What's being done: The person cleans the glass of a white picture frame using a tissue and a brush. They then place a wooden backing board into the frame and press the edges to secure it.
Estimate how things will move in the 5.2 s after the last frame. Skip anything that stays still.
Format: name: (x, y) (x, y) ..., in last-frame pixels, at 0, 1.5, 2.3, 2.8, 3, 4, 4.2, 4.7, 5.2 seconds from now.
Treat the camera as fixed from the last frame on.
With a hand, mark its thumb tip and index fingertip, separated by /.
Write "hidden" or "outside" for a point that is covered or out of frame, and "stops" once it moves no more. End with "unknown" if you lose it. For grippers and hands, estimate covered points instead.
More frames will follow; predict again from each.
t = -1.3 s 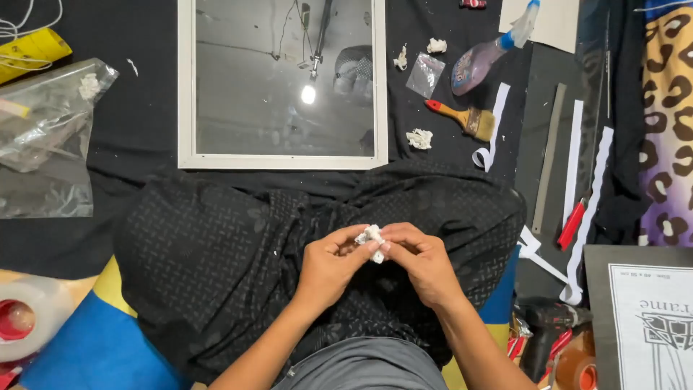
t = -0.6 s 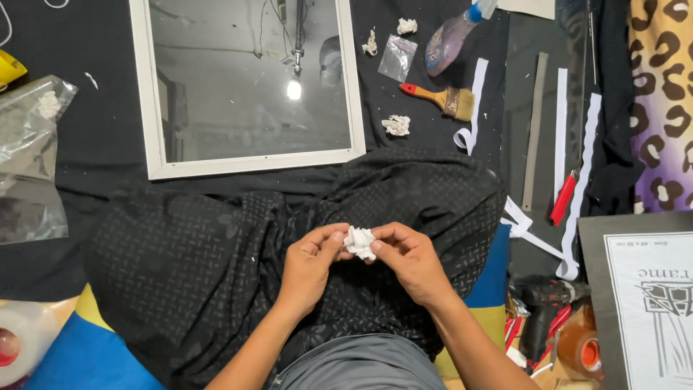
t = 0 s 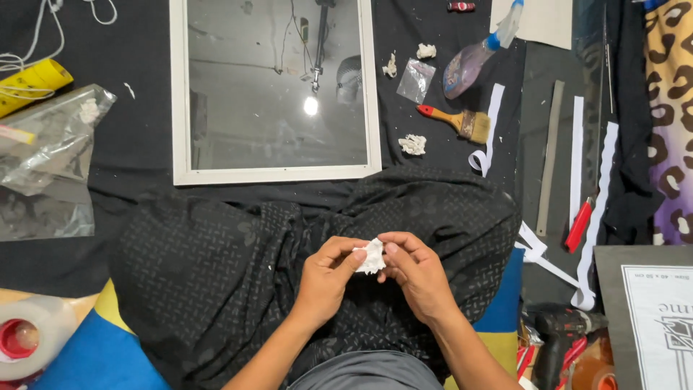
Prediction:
small crumpled white tissue: (371, 257) (350, 158) (218, 148) (329, 145) (203, 147) (327, 146) (343, 143) (256, 133) (219, 113)
left hand: (362, 253)/(368, 248) (189, 98)/(174, 87) (166, 125)/(158, 110) (168, 117)/(163, 108) (164, 116)/(162, 108) (167, 116)/(158, 106) (169, 114)/(160, 106) (175, 103)/(162, 96) (180, 98)/(169, 91)
right hand: (388, 247)/(378, 240) (355, 165)/(352, 156) (222, 163)/(226, 154) (325, 150)/(331, 150) (205, 166)/(205, 160) (327, 155)/(333, 154) (340, 147)/(348, 147) (258, 149)/(264, 145) (221, 129)/(220, 128)

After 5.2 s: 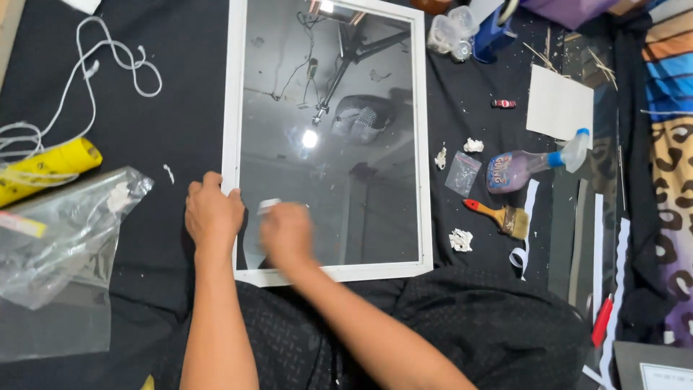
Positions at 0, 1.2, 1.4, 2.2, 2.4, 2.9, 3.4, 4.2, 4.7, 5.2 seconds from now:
small crumpled white tissue: (269, 205) (390, 164) (391, 156) (393, 142) (254, 133) (341, 93) (281, 22) (349, 21) (367, 31) (364, 59)
right hand: (270, 222)/(269, 222) (392, 172)/(390, 174) (390, 163)/(387, 165) (393, 149)/(394, 148) (251, 148)/(251, 145) (339, 101)/(340, 111) (282, 23)/(280, 26) (354, 27)/(356, 30) (373, 47)/(376, 51) (394, 43)/(420, 26)

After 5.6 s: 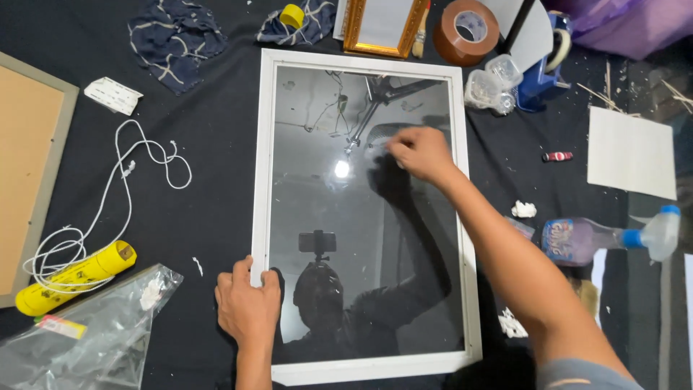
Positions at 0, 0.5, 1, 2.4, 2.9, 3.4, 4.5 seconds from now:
small crumpled white tissue: (392, 148) (542, 281) (524, 259) stops
wide paintbrush with red-tipped wooden handle: (585, 295) (585, 295) (559, 300) (494, 213) (451, 239) (444, 120) (329, 59)
left hand: (263, 277)/(250, 259) (262, 276)/(249, 258) (260, 272)/(238, 255) (271, 284)/(235, 265) (273, 279)/(240, 260) (273, 268)/(241, 253) (283, 266)/(247, 251)
right hand: (393, 145)/(388, 150) (558, 289)/(544, 266) (554, 300)/(555, 284) (488, 218)/(486, 211) (455, 224)/(453, 222) (452, 104)/(453, 109) (338, 50)/(339, 51)

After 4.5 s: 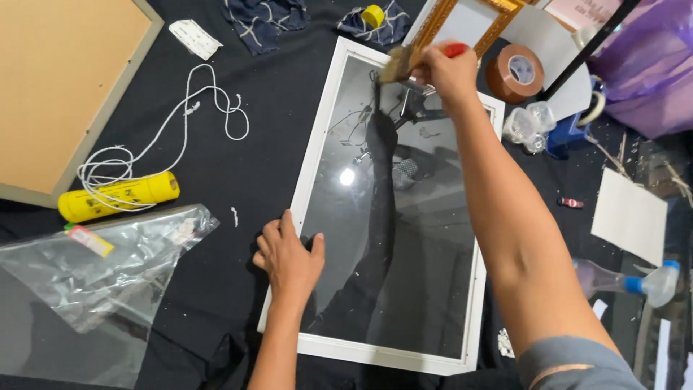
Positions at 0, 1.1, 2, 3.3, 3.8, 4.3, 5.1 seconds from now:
wide paintbrush with red-tipped wooden handle: (417, 60) (329, 290) (356, 324) (359, 228) (381, 91) (506, 91) (331, 354)
left hand: (319, 237)/(287, 215) (263, 211)/(261, 227) (306, 244)/(269, 225) (303, 250)/(284, 226) (308, 240)/(289, 219) (311, 240)/(288, 219) (289, 227)/(259, 212)
right hand: (425, 54)/(426, 56) (331, 302)/(326, 300) (367, 348)/(362, 350) (359, 224)/(359, 220) (398, 82)/(395, 84) (513, 94)/(507, 88) (356, 378)/(349, 367)

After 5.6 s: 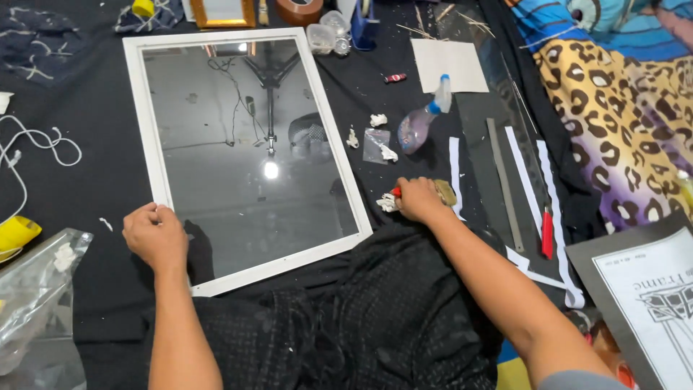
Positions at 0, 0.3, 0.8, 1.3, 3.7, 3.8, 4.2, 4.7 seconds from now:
white paper strip with curled end: (456, 190) (461, 194) (460, 207) stops
left hand: (157, 210)/(161, 222) (156, 216)/(135, 212) (155, 217)/(133, 222) (161, 229)/(128, 234) unknown
right hand: (397, 199)/(399, 187) (430, 215)/(436, 196) (580, 279)/(572, 289) (597, 327)/(586, 328) (609, 284)/(584, 278) (523, 262)/(522, 245) (365, 238)/(370, 234) (360, 194)/(371, 196)

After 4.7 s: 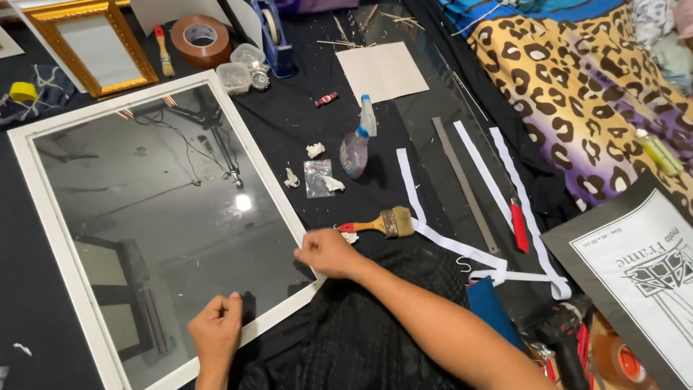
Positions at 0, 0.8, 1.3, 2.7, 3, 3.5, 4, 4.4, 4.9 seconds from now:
folded white tissue: outside outside outside outside outside outside outside (541, 354) (409, 374)
left hand: (233, 296)/(225, 323) (211, 298)/(183, 283) (247, 285)/(242, 261) (309, 328)/(301, 356) (328, 345)/(325, 357) (322, 357)/(314, 377) (332, 354)/(324, 368) (381, 373)/(379, 357) outside/(400, 381)
right hand: (299, 248)/(311, 248) (305, 254)/(305, 242) (290, 268)/(301, 272) (315, 252)/(307, 262) (306, 276)/(311, 274) (536, 356)/(532, 348) outside (560, 368)/(556, 370) (442, 389)/outside

